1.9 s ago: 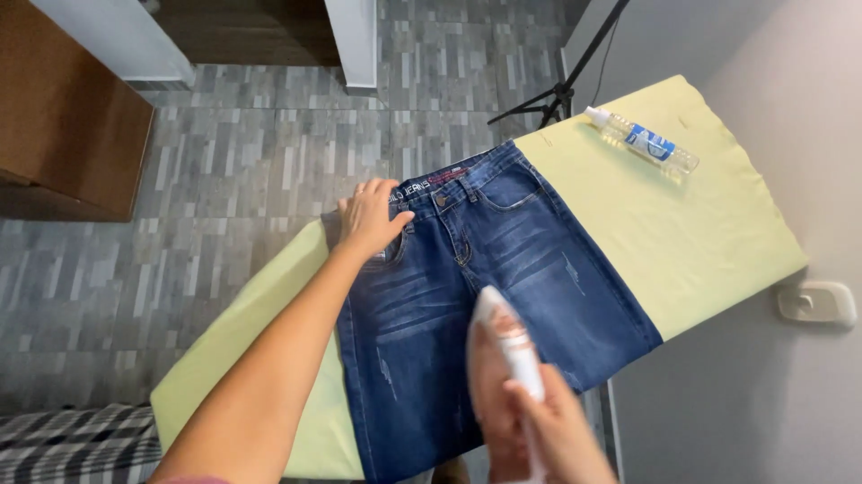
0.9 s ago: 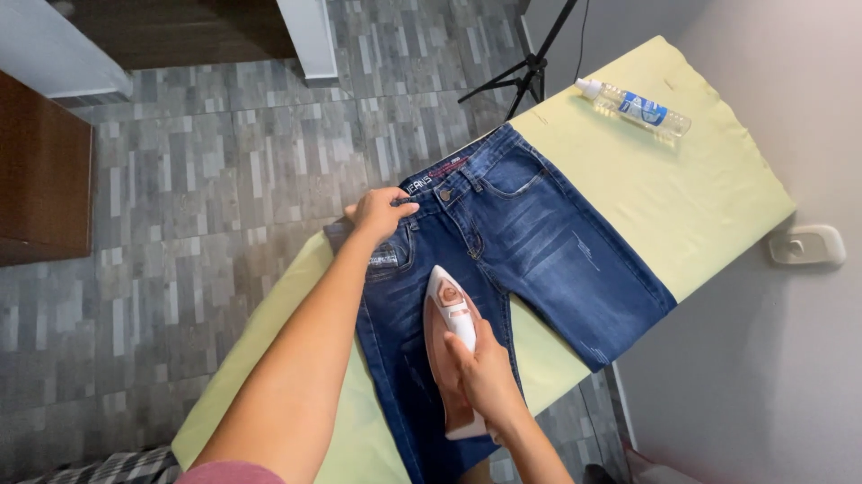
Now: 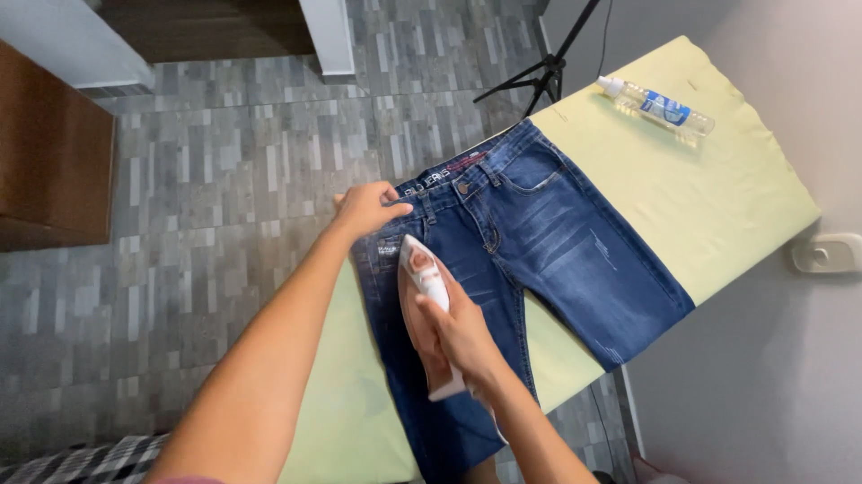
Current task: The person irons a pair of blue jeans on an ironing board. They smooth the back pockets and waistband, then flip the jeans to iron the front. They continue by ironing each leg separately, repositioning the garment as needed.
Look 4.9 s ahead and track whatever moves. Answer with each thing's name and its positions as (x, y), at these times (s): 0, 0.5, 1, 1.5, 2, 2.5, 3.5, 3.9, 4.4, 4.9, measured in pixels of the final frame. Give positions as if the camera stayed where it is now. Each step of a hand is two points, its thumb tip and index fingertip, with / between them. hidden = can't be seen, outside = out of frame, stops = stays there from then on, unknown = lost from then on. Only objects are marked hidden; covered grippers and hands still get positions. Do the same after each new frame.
white and pink steam iron: (431, 316) (415, 360) (414, 332) (414, 346) (484, 410) (468, 298) (504, 383) (434, 392) (481, 424) (511, 365)
left hand: (411, 209)/(399, 202) (372, 215)/(364, 211) (372, 209)/(363, 207) (371, 209)/(363, 208) (430, 214)/(416, 201) (423, 202)/(412, 202) stops
right hand: (413, 290)/(428, 261) (386, 338)/(407, 308) (392, 306)/(417, 291) (382, 323)/(401, 291) (483, 411)/(486, 369) (464, 268)/(470, 261) (500, 362)/(502, 377) (410, 388)/(412, 324) (471, 430)/(487, 381) (505, 350)/(510, 329)

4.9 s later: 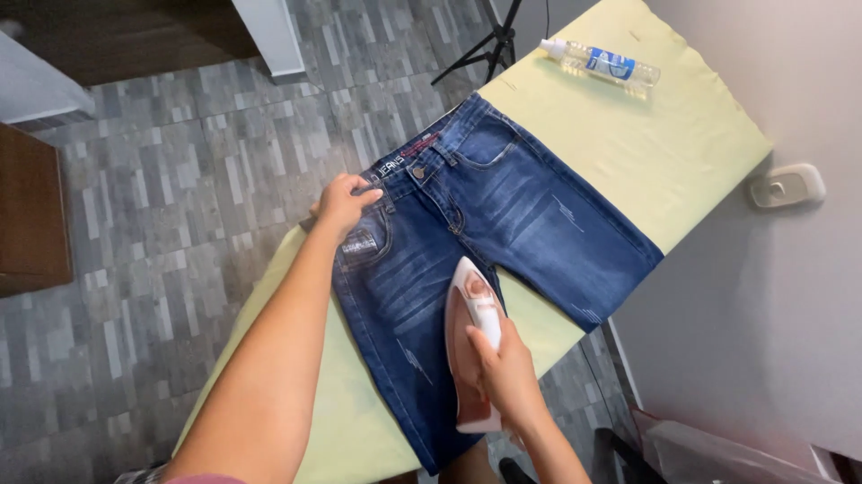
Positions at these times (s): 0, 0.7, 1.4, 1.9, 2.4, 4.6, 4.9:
blue jeans: (474, 247) (473, 248) (474, 243) (481, 249) (518, 247) (448, 439) (446, 343)
white and pink steam iron: (474, 343) (500, 385) (758, 110) (720, 93) stops
left hand: (383, 190)/(370, 194) (381, 190)/(370, 191) (432, 166)/(401, 145) (422, 178)/(415, 172) (459, 260)/(466, 246) unknown
right hand: (474, 329)/(480, 307) (498, 377)/(509, 390) (809, 147)/(791, 114) (732, 135)/(744, 101) (614, 193)/(635, 119) (747, 246)/(767, 238) (634, 186)/(635, 180)

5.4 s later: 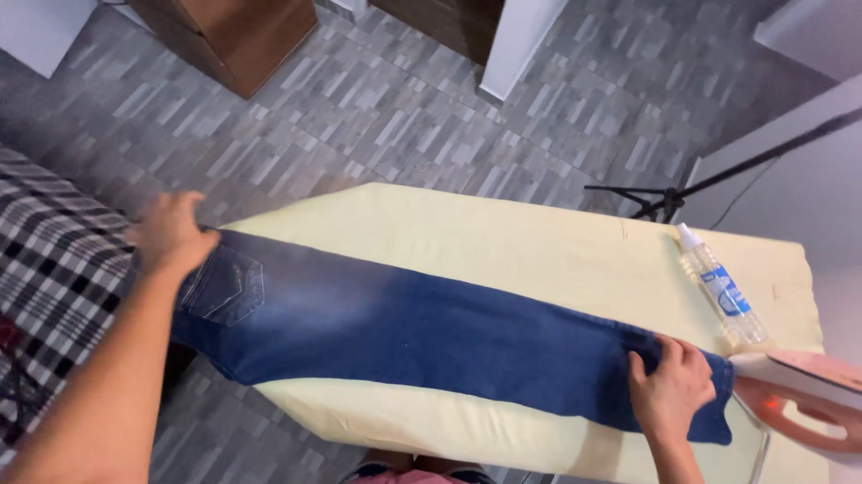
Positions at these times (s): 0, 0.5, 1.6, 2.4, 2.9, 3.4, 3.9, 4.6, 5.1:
blue jeans: (411, 329) (416, 329) (404, 327) (449, 341) (417, 332) (410, 332) (391, 347) (371, 317) (407, 319)
white and pink steam iron: (804, 401) (804, 401) (804, 401) (673, 405) (548, 344) (592, 370) (398, 303) (474, 368) (311, 355)
left hand: (217, 240)/(197, 201) (396, 304)/(393, 266) (641, 351)/(633, 336) (485, 308)/(478, 287) (436, 284)/(432, 273) (287, 265)/(294, 254) (252, 246)/(257, 241) (228, 366)/(240, 382) (240, 375)/(240, 384)
right hand: (637, 359)/(661, 342) (692, 409)/(716, 426) (736, 426)/(752, 433) (708, 421)/(719, 411) (533, 354)/(558, 340) (573, 378)/(597, 362) (354, 316)/(384, 293) (436, 390)/(455, 360) (257, 383)/(282, 355)

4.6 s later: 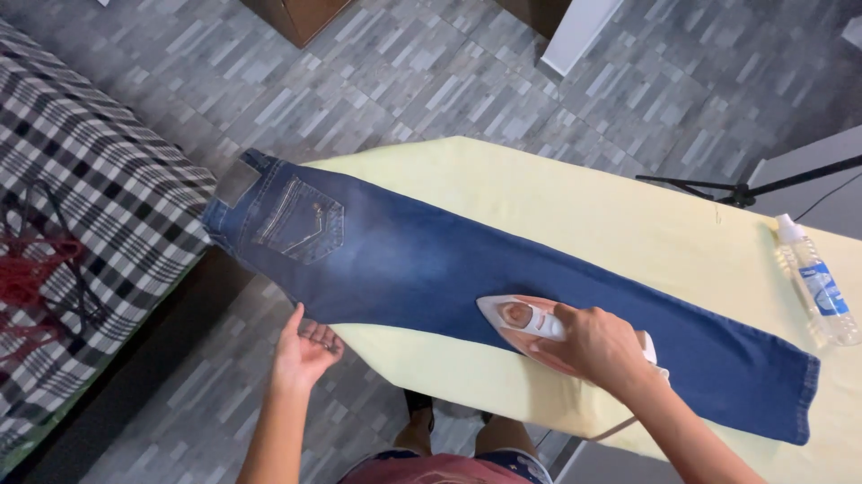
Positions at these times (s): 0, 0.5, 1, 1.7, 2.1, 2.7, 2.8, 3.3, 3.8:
blue jeans: (471, 272) (494, 281) (480, 306) (493, 293) (480, 292) (500, 289) stops
white and pink steam iron: (563, 336) (391, 305) (473, 263) (731, 358) (612, 292) (788, 372) (825, 380) (811, 411) (700, 331)
left hand: (307, 305)/(315, 323) (309, 317)/(308, 326) (315, 311)/(307, 324) (455, 232)/(441, 218) (440, 220)/(433, 210) (593, 306)/(587, 279) (606, 319)/(598, 284) (604, 320)/(597, 282) (466, 294)/(450, 269)
right hand: (539, 350)/(557, 324) (355, 322)/(377, 299) (439, 263)/(473, 246) (692, 355)/(722, 354) (559, 299)/(586, 283) (722, 372)/(747, 359) (759, 380)/(784, 367) (753, 427)/(768, 408) (628, 333)/(649, 315)

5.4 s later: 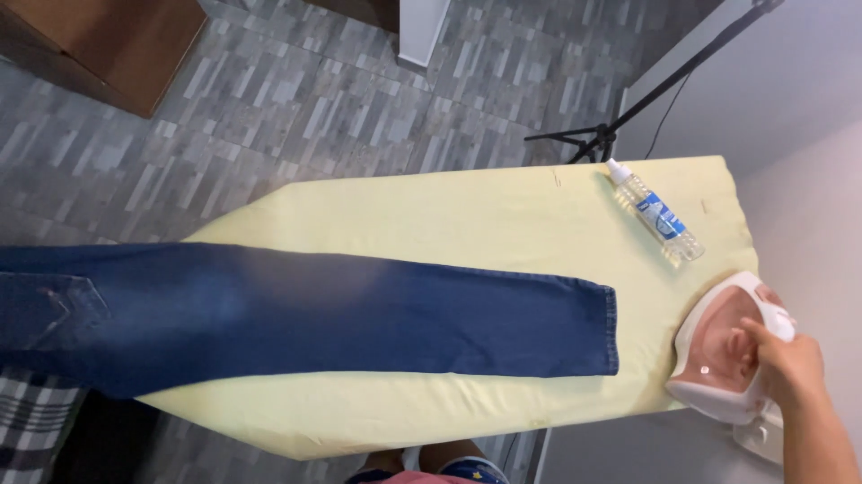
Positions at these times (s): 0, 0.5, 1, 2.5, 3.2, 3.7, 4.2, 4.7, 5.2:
blue jeans: hidden (232, 244) (245, 119) (365, 318) (376, 324) (374, 324) (366, 319) (405, 305) (392, 323)
white and pink steam iron: (727, 347) (703, 333) (703, 333) (753, 365) (637, 389) (728, 363) (544, 350) (325, 372) (201, 301)
right hand: (741, 324)/(755, 350) (519, 317)/(537, 268) (679, 259)/(681, 249) (752, 337)/(772, 343) (561, 369)/(574, 349) (684, 350)/(703, 335) (508, 349)/(526, 324) (300, 385)/(330, 348) (160, 297)/(219, 271)

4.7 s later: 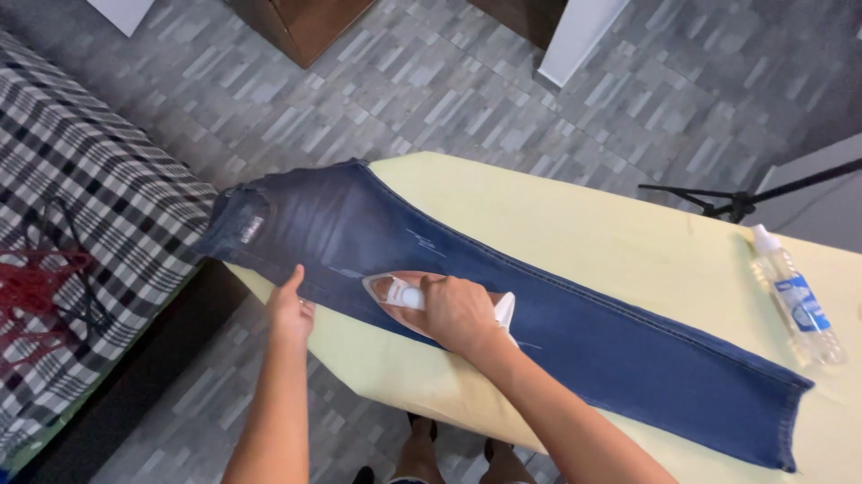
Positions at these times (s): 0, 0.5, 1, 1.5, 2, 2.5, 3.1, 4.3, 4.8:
blue jeans: (498, 289) (490, 300) (471, 315) (465, 287) (452, 290) (451, 288) (456, 289) (455, 291) (442, 277)
white and pink steam iron: (438, 307) (381, 221) (474, 271) (512, 342) (621, 351) (704, 388) (805, 381) (844, 418) (844, 418)
left hand: (300, 265)/(296, 283) (301, 259)/(297, 271) (306, 268)/(301, 282) (361, 296)/(342, 294) (359, 288)/(337, 290) (432, 316)/(410, 315) (435, 313)/(412, 312) (321, 268)/(317, 272) (223, 173)/(212, 174)
right hand: (400, 315)/(430, 296) (316, 199)/(361, 196) (433, 267)/(468, 258) (500, 357)/(521, 337) (643, 376)/(667, 359) (779, 427)/(796, 418) outside outside (435, 310)/(449, 300)

